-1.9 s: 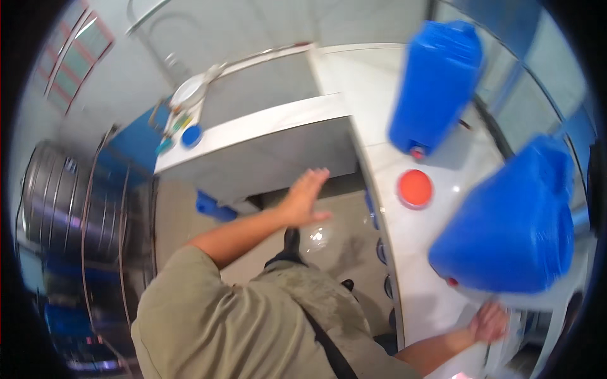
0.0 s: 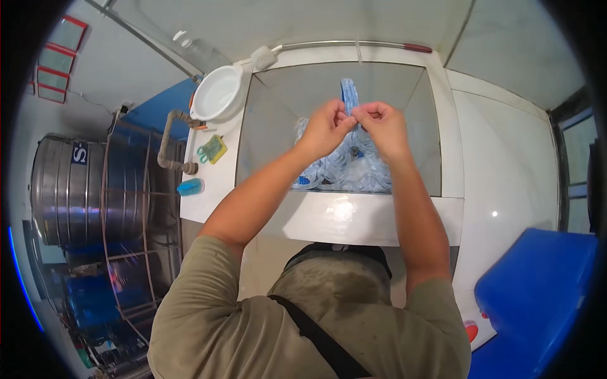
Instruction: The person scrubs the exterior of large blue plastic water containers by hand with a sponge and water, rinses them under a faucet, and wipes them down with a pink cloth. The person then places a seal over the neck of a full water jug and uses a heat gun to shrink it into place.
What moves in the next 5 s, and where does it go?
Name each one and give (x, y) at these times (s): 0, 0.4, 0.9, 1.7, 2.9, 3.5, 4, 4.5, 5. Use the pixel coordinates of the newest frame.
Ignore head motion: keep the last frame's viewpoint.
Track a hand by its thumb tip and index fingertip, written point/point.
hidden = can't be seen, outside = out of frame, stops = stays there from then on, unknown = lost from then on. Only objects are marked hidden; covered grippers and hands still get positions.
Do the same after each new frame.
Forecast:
blue round lid: (348, 97) (309, 95) (299, 108) hidden (192, 206) (181, 188) (189, 161) (201, 152) (193, 170)
printed plastic seal band: (351, 95) (328, 92) (328, 103) hidden (200, 189) (187, 176) (202, 151) (221, 144) (200, 168)
green-handled scissors: (206, 152) (206, 152) (206, 152) (206, 152) (229, 145) (236, 143) (228, 133) (237, 131) (229, 142)
left hand: (355, 115)/(349, 113) (330, 122)/(322, 116) (327, 132)/(320, 123) (294, 153)/(296, 143) (200, 210)/(200, 202) (191, 188)/(195, 184) (212, 163)/(211, 159) (231, 161)/(223, 154) (211, 180)/(202, 174)
right hand: (356, 109)/(359, 108) (330, 107)/(334, 110) (331, 111)/(331, 117) (230, 146)/(228, 136) (236, 136)/(232, 135) (245, 138)/(242, 133) (244, 147)/(231, 125) (251, 145)/(240, 123) (228, 153)/(228, 142)

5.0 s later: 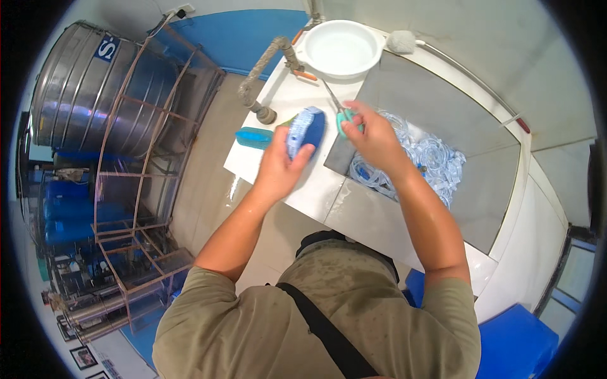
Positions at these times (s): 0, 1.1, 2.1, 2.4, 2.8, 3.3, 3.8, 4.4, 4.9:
blue round lid: (306, 133) (368, 95) (483, 138) (483, 106) (476, 102) (502, 177) (373, 378) outside outside
printed plastic seal band: (298, 127) (452, 132) hidden hidden hidden hidden hidden hidden hidden
green-handled scissors: (342, 112) (312, 80) (312, 80) hidden hidden hidden hidden hidden hidden
left hand: (310, 149)/(296, 135) (372, 100)/(362, 88) (494, 127)/(490, 123) (494, 109)/(489, 99) (497, 106)/(497, 100) (508, 192)/(517, 187) outside (459, 376)/(467, 372) (493, 337)/(505, 335)
right hand: (344, 128)/(345, 113) (445, 134)/(441, 136) (518, 255)/(523, 262) (499, 130)/(498, 123) (500, 98)/(501, 90) (417, 320)/(414, 321) (336, 378)/outside outside outside

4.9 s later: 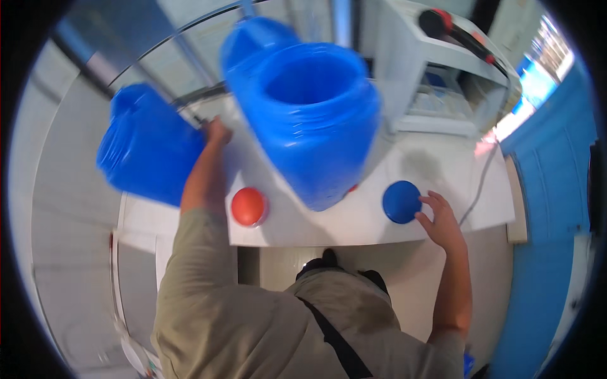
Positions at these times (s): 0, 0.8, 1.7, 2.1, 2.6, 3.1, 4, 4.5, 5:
red round lid: (249, 207) (249, 207) (249, 207) (249, 202) (110, 221) (120, 129) (116, 140) (119, 131) (143, 285)
blue plastic water jug: (150, 144) (150, 144) (150, 144) (150, 144) (150, 144) (150, 144) (150, 144) (159, 157) (193, 270)
left hand: (227, 130)/(219, 116) (248, 190)/(240, 175) (347, 191)/(275, 173) (271, 213)/(232, 189) (121, 241)/(114, 197) (122, 141)/(119, 110) (110, 143)/(100, 109) (125, 109)/(125, 105) (124, 243)/(111, 247)
right hand: (419, 215)/(424, 198) (414, 188)/(405, 175) (330, 73)/(311, 83) (378, 146)/(370, 143) (313, 242)/(309, 225) (113, 121)/(123, 109) (118, 127)/(133, 109) (270, 250)/(272, 241) (268, 280)/(267, 270)

